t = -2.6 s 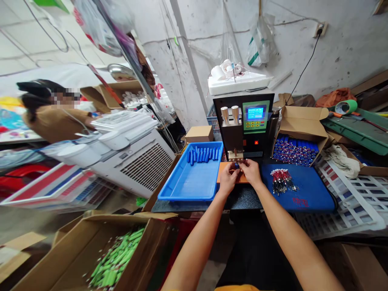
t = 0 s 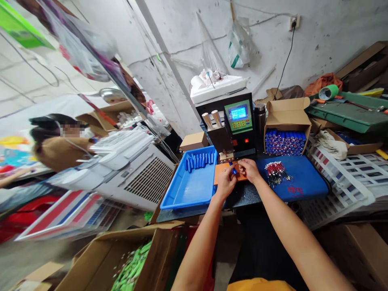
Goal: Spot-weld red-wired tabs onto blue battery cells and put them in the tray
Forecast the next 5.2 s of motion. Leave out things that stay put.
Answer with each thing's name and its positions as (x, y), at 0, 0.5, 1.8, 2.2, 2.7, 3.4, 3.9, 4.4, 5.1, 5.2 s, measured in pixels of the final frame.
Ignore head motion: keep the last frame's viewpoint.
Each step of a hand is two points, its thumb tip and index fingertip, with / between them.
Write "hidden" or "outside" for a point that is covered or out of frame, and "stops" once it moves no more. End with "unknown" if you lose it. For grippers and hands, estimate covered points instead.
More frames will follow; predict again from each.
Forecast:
blue battery cell: (234, 171) (229, 167) (230, 164) (229, 165) (229, 164) (232, 166) (259, 151) (278, 132) hidden hidden
left hand: (236, 175)/(237, 165) (234, 169)/(234, 169) (232, 168)/(233, 166) (232, 168)/(233, 166) (232, 168)/(233, 166) (235, 169)/(235, 167) (246, 161)/(245, 158) (240, 167)/(242, 166) stops
right hand: (238, 161)/(241, 166) (237, 161)/(240, 166) (233, 161)/(234, 164) (232, 162)/(233, 164) (232, 162)/(233, 164) (238, 170)/(236, 168) (258, 158)/(258, 157) (278, 131)/(279, 133) (281, 132)/(278, 130) (281, 135)/(279, 131)

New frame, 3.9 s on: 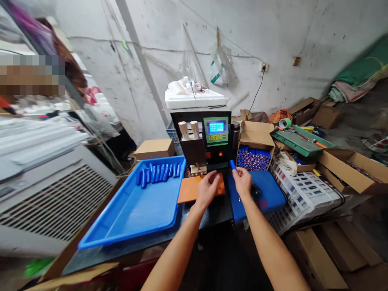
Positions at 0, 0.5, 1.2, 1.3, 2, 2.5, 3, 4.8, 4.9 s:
blue battery cell: (233, 165) (250, 149) hidden hidden hidden hidden hidden hidden hidden
red-wired tab: hidden hidden hidden hidden (245, 179) (256, 172) (224, 190) (202, 180) (203, 180)
left hand: (220, 175)/(218, 172) (213, 181)/(214, 180) (214, 181)/(214, 181) (213, 181)/(214, 181) (214, 181)/(214, 181) (214, 181)/(214, 181) (224, 193)/(226, 191) (144, 183)/(141, 184) (153, 182)/(150, 182)
right hand: (231, 172)/(231, 171) (250, 148)/(250, 149) (252, 149)/(250, 146) (252, 151)/(251, 148) (246, 178)/(247, 182) (255, 167)/(258, 172) (222, 177)/(226, 181) (201, 179)/(205, 182) (202, 178)/(206, 182)

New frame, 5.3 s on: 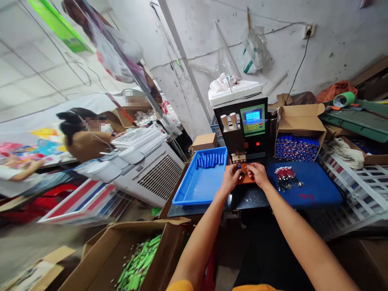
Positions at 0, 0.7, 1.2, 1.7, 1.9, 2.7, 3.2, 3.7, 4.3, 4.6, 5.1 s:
blue battery cell: (238, 167) (241, 166) (240, 166) (239, 166) (240, 166) (241, 167) (243, 169) (242, 166) (243, 167) (246, 172) (241, 170)
left hand: (241, 170)/(241, 167) (244, 170)/(244, 166) (244, 170)/(244, 165) (244, 169)/(244, 165) (244, 169)/(243, 165) (243, 170)/(242, 166) (241, 177)/(242, 177) (242, 174)/(242, 177) (245, 178)/(248, 169) (248, 176)/(247, 167) (244, 171)/(244, 172)

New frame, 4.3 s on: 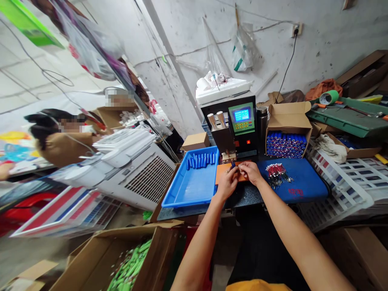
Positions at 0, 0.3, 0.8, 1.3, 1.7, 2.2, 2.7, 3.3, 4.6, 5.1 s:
left hand: (235, 177)/(239, 168) (238, 175)/(237, 166) (234, 170)/(234, 171) stops
right hand: (238, 165)/(241, 170) (239, 163)/(241, 168) (239, 164)/(241, 168) (236, 161)/(240, 166) (236, 161)/(240, 166) (236, 160)/(241, 165) (237, 162)/(241, 167) (234, 161)/(238, 166) (231, 161)/(233, 166) (233, 167)/(233, 166)

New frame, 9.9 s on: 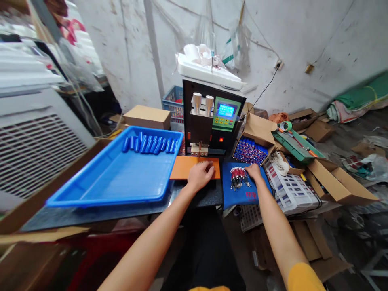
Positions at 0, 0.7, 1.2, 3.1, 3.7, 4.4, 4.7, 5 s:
blue battery cell: hidden hidden hidden hidden hidden hidden (145, 148) (183, 160)
red-wired tab: hidden hidden (251, 165) (206, 190) (213, 181) (201, 166) (205, 166) (208, 164)
left hand: (213, 167)/(213, 164) (213, 168)/(213, 164) (217, 170)/(217, 168) (206, 191)/(207, 189) (179, 170)/(182, 168) (157, 153)/(153, 148) (155, 150)/(154, 149) (188, 164)/(187, 161)
right hand: (245, 168)/(248, 172) (249, 165)/(251, 169) (250, 160)/(252, 165) unknown

